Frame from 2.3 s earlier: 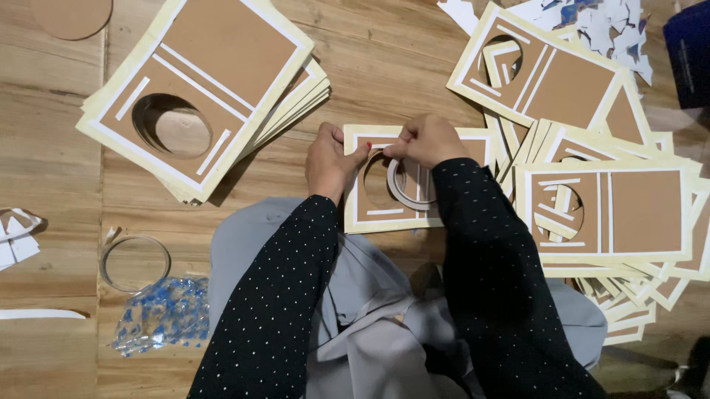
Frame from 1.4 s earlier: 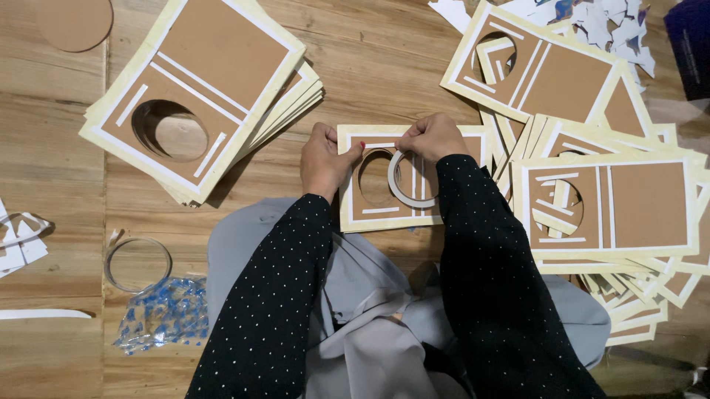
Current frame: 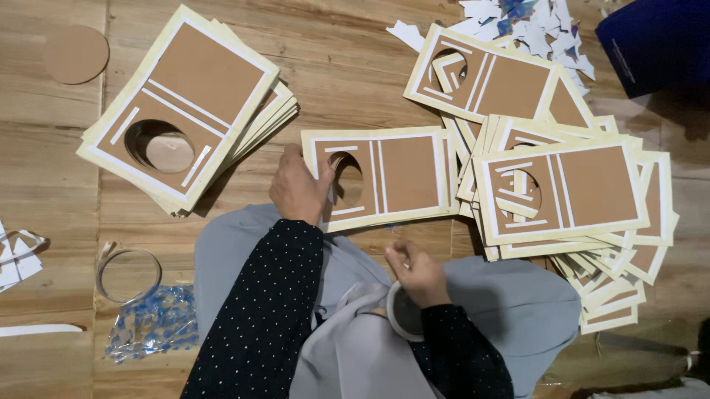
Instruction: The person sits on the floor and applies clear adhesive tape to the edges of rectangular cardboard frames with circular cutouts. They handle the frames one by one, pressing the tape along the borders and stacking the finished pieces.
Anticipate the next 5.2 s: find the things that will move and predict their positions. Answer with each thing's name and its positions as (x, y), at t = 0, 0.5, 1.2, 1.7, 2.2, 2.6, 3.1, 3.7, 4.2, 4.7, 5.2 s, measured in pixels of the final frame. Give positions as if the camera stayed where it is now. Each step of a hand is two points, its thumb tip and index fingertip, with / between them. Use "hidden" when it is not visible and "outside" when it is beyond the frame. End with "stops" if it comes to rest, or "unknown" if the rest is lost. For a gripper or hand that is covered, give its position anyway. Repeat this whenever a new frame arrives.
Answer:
roll of white tape: (406, 310) (437, 273) (418, 264) (366, 237) (366, 242) (367, 240) (392, 236) (394, 239) (396, 234) (416, 227) (391, 188)
cardboard frame with oval cutout: (376, 175) (418, 168) (572, 196) stops
left hand: (327, 165)/(303, 158) (290, 149)/(315, 149) (328, 174)/(329, 173) (335, 204)/(333, 205) (332, 211)/(331, 207) (339, 210)/(331, 210) (339, 207)/(330, 207) (338, 206)/(329, 205) (360, 226)/(369, 206) (359, 225)/(368, 206) (323, 158)/(321, 155)
right hand: (385, 251)/(394, 247) (459, 218)/(461, 234) (424, 251)/(422, 239) (352, 219)/(354, 213) (356, 209)/(358, 208) (359, 205)/(361, 207) (371, 212)/(373, 207) (377, 212)/(381, 210) (378, 207)/(380, 207) (409, 178)/(414, 173) (368, 151)/(369, 162)

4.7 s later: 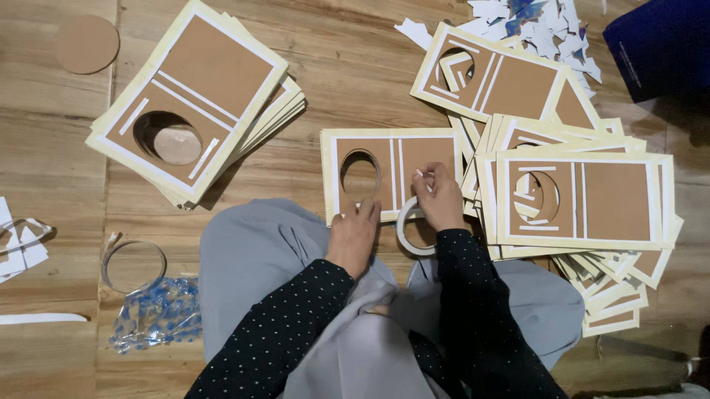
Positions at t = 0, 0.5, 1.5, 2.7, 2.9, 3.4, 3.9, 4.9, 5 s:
roll of white tape: (420, 226) (397, 186) (380, 169) (396, 171) (397, 175) (393, 178) (407, 169) (410, 314) (403, 302)
cardboard frame with oval cutout: (396, 173) (396, 173) (396, 173) (396, 173) (396, 173) (396, 173) (396, 173) (373, 179) (376, 177)
left hand: (364, 222)/(374, 203) (330, 155)/(328, 152) (337, 146)/(328, 147) (342, 151)/(330, 151) (342, 149)/(331, 151) (341, 150)/(329, 151) (350, 164)/(361, 149) (320, 174)/(301, 159) (327, 169)/(305, 157)
right hand: (415, 177)/(420, 172) (376, 148)/(376, 160) (355, 153)/(354, 154) (370, 145)/(373, 142) (375, 147)/(377, 144) (375, 149)/(378, 147) (378, 141)/(377, 142) (388, 249)/(393, 251) (387, 240)/(382, 242)

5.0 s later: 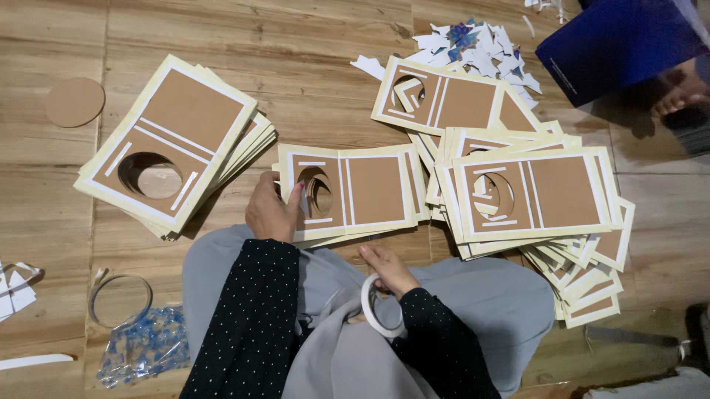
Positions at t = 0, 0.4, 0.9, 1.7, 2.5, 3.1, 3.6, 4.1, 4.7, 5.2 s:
roll of white tape: (384, 305) (394, 284) (493, 261) (330, 224) (383, 270) (387, 271) (385, 267) (380, 268) (379, 269) (368, 246)
cardboard frame with oval cutout: (346, 191) (364, 175) (491, 166) (523, 178) stops
cardboard frame with oval cutout: hidden hidden (341, 195) (341, 195) (333, 191) (361, 189) (359, 186) (363, 191) stops
left hand: (299, 187)/(278, 178) (277, 173)/(281, 170) (284, 180)/(284, 173) (312, 190)/(312, 184) (296, 189)/(287, 161) (345, 228)/(337, 221) (291, 166)/(286, 173) (357, 273)/(344, 222) (349, 270)/(347, 223) (343, 229)/(340, 221)
right hand: (361, 247)/(359, 251) (388, 232)/(392, 248) (516, 211)/(520, 235) (323, 182)/(325, 184) (360, 251)/(355, 221) (371, 247)/(373, 216) (370, 245)/(371, 217) (364, 258)/(373, 216) (356, 259)/(376, 220) (363, 241)/(361, 230)

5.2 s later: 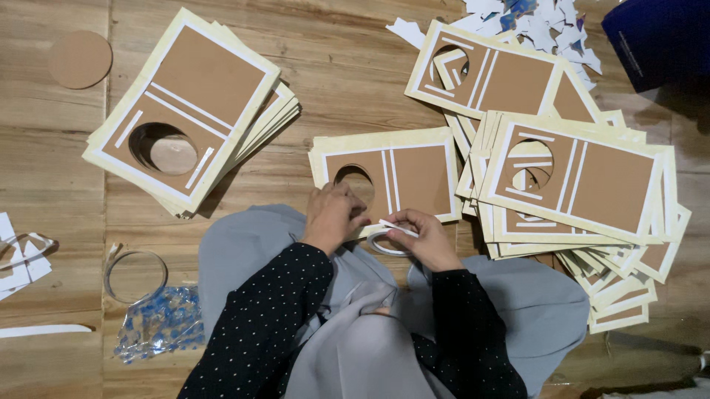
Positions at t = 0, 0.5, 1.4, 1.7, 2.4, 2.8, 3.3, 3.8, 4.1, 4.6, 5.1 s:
roll of white tape: (393, 241) (393, 243) (369, 248) (368, 248) (389, 244) (394, 248) (393, 249) (395, 249) (395, 246) (402, 237) (399, 208)
left hand: (367, 220)/(364, 210) (319, 164)/(324, 166) (330, 221)/(324, 214) (335, 223)/(323, 214) (338, 222)/(321, 204) (340, 223)/(321, 205) (338, 223)/(321, 206) (360, 241)/(364, 221) (357, 240)/(362, 219) (357, 239)/(363, 220) (313, 173)/(314, 168)
right hand: (388, 235)/(387, 222) (403, 216)/(398, 215) (358, 226)/(357, 224) (358, 223)/(357, 223) (370, 223)/(373, 219) (377, 222)/(380, 218) (377, 222)/(381, 218) (376, 219)/(381, 216) (376, 220)/(379, 218) (409, 198)/(410, 195) (374, 190)/(380, 172)

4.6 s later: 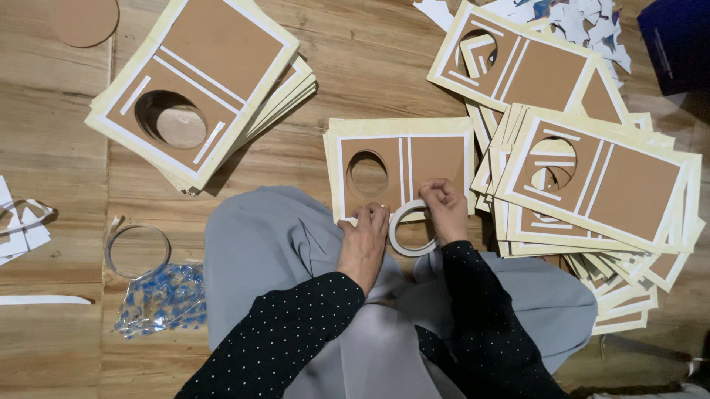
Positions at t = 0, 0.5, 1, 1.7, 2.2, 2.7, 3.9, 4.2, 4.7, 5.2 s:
roll of white tape: (414, 228) (416, 199) (387, 181) (387, 173) (391, 169) (399, 178) (418, 167) (426, 206) (423, 303) (420, 276)
cardboard frame with oval cutout: (405, 175) (405, 175) (405, 175) (405, 175) (405, 175) (405, 175) (405, 175) (405, 175) (389, 173) (402, 154)
left hand: (370, 228)/(377, 209) (328, 156)/(329, 152) (335, 156)/(334, 155) (339, 151)/(326, 150) (344, 154)/(319, 145) (344, 154)/(319, 146) (364, 172)/(372, 155) (360, 169)/(359, 143) (332, 164)/(312, 153) (319, 136)/(323, 135)
right hand: (425, 189)/(425, 186) (391, 179)/(398, 160) (364, 156)/(367, 160) (356, 155)/(357, 159) (361, 153)/(381, 152) (380, 153)/(383, 149) (382, 139)/(380, 141) (411, 149)/(425, 150) (404, 246)/(406, 251) (433, 213)/(435, 228)

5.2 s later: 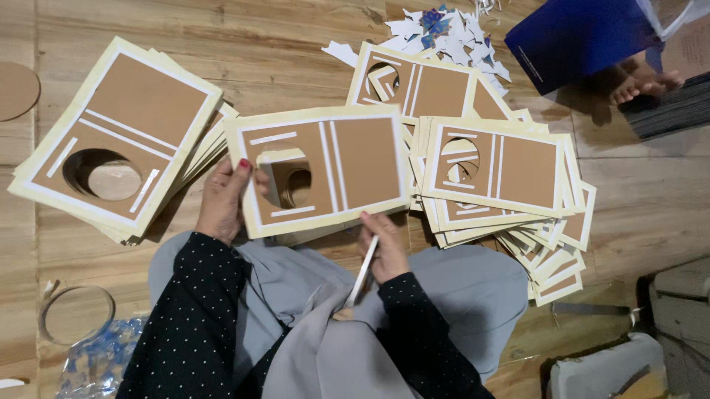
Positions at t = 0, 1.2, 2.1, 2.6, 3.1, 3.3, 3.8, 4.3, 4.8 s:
roll of white tape: (363, 272) (330, 245) (336, 244) (349, 233) (356, 238) (355, 237) (354, 237) (356, 232) (346, 221)
cardboard frame with oval cutout: (328, 168) (465, 143) stops
left hand: (246, 162)/(251, 161) (295, 213)/(294, 214) (296, 227)/(291, 220) (298, 221)/(292, 212) (297, 222)/(291, 215) (297, 221)/(291, 216) (314, 228)/(321, 215) (313, 228)/(313, 219) (281, 172)/(283, 167)
right hand: (363, 214)/(367, 226) (315, 226)/(314, 227) (311, 226)/(316, 226) (326, 221)/(331, 217) (337, 219)/(338, 214) (334, 219)/(337, 215) (333, 215)/(338, 212) (348, 197)/(349, 196) (316, 195)/(319, 150)

